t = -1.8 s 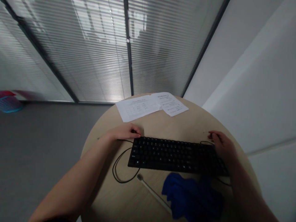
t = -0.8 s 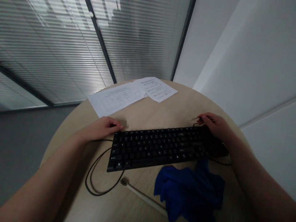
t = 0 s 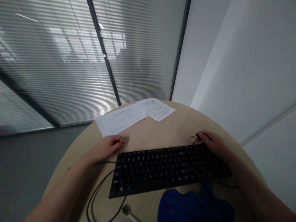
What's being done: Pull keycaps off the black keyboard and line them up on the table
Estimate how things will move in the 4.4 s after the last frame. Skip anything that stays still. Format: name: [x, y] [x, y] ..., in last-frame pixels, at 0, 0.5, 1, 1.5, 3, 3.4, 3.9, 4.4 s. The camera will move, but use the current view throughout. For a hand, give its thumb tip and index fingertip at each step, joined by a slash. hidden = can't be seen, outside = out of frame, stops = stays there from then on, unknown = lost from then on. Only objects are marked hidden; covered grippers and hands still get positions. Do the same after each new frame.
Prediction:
black wire keycap puller: [197, 135] [197, 135] [198, 136] [199, 135] [210, 131] [207, 129] stops
left hand: [123, 143]/[123, 147] [114, 141]/[116, 144] [112, 145]/[113, 147] [108, 138]/[112, 137] [105, 132]/[111, 129] [103, 131]/[109, 126] [105, 130]/[109, 125] [104, 129]/[107, 124]
right hand: [198, 134]/[196, 137] [198, 134]/[196, 137] [199, 134]/[197, 137] [201, 134]/[198, 136] [211, 128]/[209, 129] [207, 130]/[206, 128] stops

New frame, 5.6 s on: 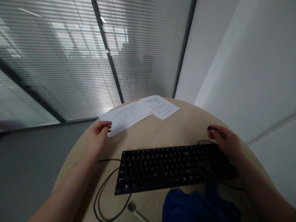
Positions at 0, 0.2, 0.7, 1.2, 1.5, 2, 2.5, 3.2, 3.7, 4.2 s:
left hand: [108, 128]/[110, 124] [108, 129]/[110, 126] [112, 132]/[112, 130] [111, 135]/[113, 132] [112, 132]/[113, 130] [113, 130]/[113, 129] [109, 129]/[113, 125] [107, 125]/[107, 119] [107, 125]/[106, 119] [92, 122]/[106, 120]

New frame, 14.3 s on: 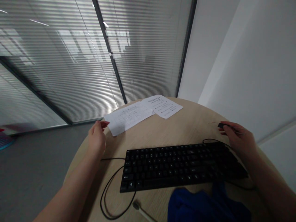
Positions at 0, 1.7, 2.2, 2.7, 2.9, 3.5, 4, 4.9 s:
black wire keycap puller: [221, 125] [220, 123] [217, 128] [208, 132] [173, 145] [134, 147] stops
right hand: [223, 126]/[220, 124] [220, 127]/[219, 121] [220, 126]/[218, 127] [213, 129]/[208, 130] [174, 142]/[173, 143] [134, 144]/[134, 148] [133, 146]/[133, 149] [131, 144]/[132, 147]

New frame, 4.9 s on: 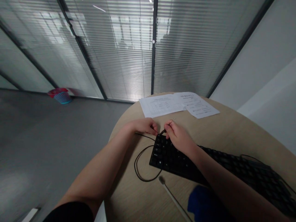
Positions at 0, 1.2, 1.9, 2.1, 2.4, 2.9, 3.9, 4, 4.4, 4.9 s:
black wire keycap puller: [164, 131] [166, 132] [172, 127] [180, 120] [177, 113] [176, 117] [174, 123] [174, 123] [174, 123] [190, 116]
black keycap: [159, 136] [159, 136] [162, 129] [169, 123] [171, 119] [166, 120] [164, 126] [164, 126] [163, 126] [161, 119]
left hand: [156, 136]/[155, 136] [156, 137]/[156, 136] [156, 137]/[156, 136] [156, 137]/[156, 136] [158, 132]/[158, 133] [165, 124]/[168, 124] [166, 127]/[164, 126] [166, 127]/[163, 126] [166, 128]/[163, 127] [164, 122]/[160, 120]
right hand: [165, 126]/[164, 130] [163, 135]/[162, 135] [170, 127]/[169, 127] [176, 121]/[175, 122] [174, 113]/[175, 114] [174, 116]/[174, 116] [174, 121]/[171, 122] [174, 121]/[170, 122] [174, 121]/[171, 122] [194, 113]/[189, 114]

